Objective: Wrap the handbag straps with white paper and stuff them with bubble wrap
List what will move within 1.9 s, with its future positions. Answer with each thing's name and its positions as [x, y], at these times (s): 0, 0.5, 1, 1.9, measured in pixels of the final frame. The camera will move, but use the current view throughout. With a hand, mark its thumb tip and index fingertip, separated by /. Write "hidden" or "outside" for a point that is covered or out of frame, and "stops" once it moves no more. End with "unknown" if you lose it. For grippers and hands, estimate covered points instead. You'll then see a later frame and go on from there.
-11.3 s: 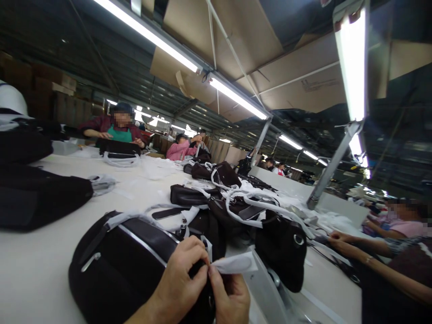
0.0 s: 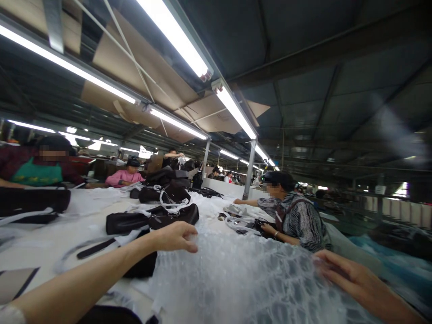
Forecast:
bubble wrap sheet: [243, 281] [231, 277] [222, 284] [213, 296]
left hand: [194, 252]/[189, 250] [169, 227]/[171, 231] [201, 236]/[203, 239] [242, 291]/[245, 279]

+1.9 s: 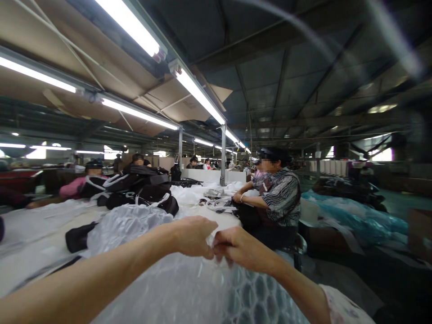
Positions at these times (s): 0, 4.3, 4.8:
bubble wrap sheet: [182, 279] hidden [110, 249]

